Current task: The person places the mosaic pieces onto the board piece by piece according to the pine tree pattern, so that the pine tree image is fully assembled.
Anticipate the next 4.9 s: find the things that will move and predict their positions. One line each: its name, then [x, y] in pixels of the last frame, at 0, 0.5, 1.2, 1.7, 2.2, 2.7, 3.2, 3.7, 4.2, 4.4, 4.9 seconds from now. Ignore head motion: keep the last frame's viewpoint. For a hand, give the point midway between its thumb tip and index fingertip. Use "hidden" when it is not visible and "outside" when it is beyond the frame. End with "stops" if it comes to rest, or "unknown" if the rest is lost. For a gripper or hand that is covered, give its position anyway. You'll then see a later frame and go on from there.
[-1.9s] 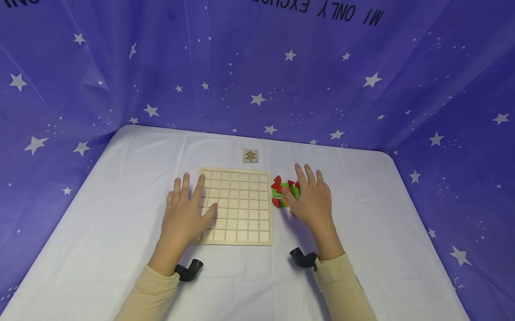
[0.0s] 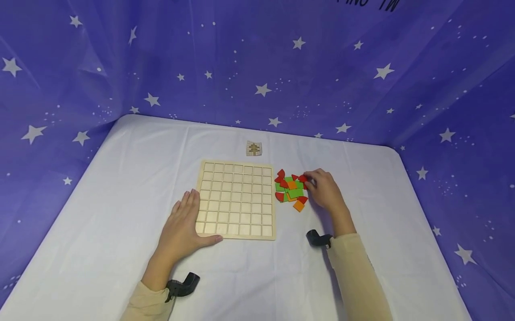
red triangle mosaic piece: [295, 177] [295, 177] [295, 177] [295, 177] [295, 177] [294, 176] [294, 176] [295, 176] [295, 173] [288, 171] [255, 170]
right hand: [304, 179] [291, 176] [286, 184] [302, 185] [294, 175] [293, 178] [292, 178] [292, 178] [292, 173] [285, 171] [252, 171]

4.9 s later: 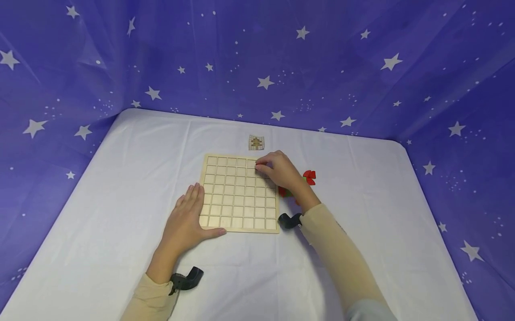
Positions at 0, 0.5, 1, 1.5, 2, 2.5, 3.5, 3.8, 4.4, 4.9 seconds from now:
red triangle mosaic piece: [257, 165] [242, 162] stops
right hand: [254, 166] [238, 163] [238, 166] [238, 165] [238, 165] [237, 166] [239, 164] [243, 165] [268, 161] [286, 165]

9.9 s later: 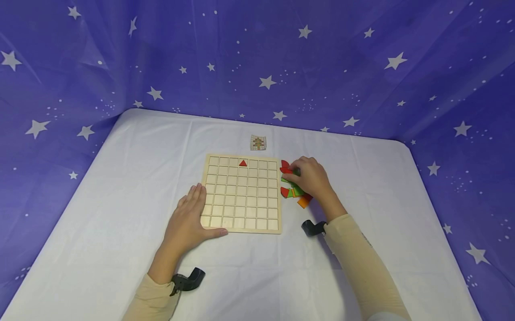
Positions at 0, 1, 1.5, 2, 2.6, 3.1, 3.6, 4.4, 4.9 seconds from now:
red quarter-circle mosaic piece: [286, 170] [288, 174] [289, 175] [287, 175] [281, 173] [250, 170] [233, 173] stops
right hand: [285, 173] [285, 175] [287, 177] [285, 178] [279, 175] [247, 172] [230, 175] stops

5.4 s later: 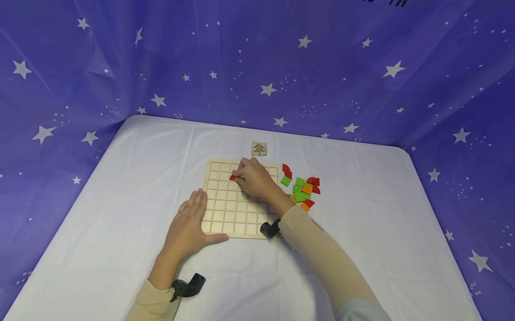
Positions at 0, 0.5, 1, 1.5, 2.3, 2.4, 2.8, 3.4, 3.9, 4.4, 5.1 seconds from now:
right hand: [231, 177] [231, 177] [255, 176] [296, 182] [298, 194] [298, 195] [298, 198] [295, 194] stops

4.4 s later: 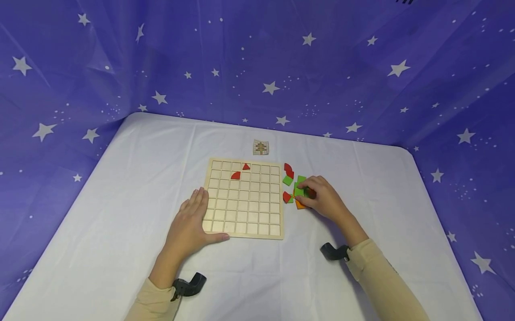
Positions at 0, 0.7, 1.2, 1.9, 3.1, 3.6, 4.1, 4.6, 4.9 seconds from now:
green square mosaic piece: [299, 192] [298, 193] [297, 192] [289, 187] [248, 177] stops
right hand: [296, 194] [296, 195] [294, 194] [286, 189] [244, 180] [240, 181] [241, 180] [242, 179] [244, 174]

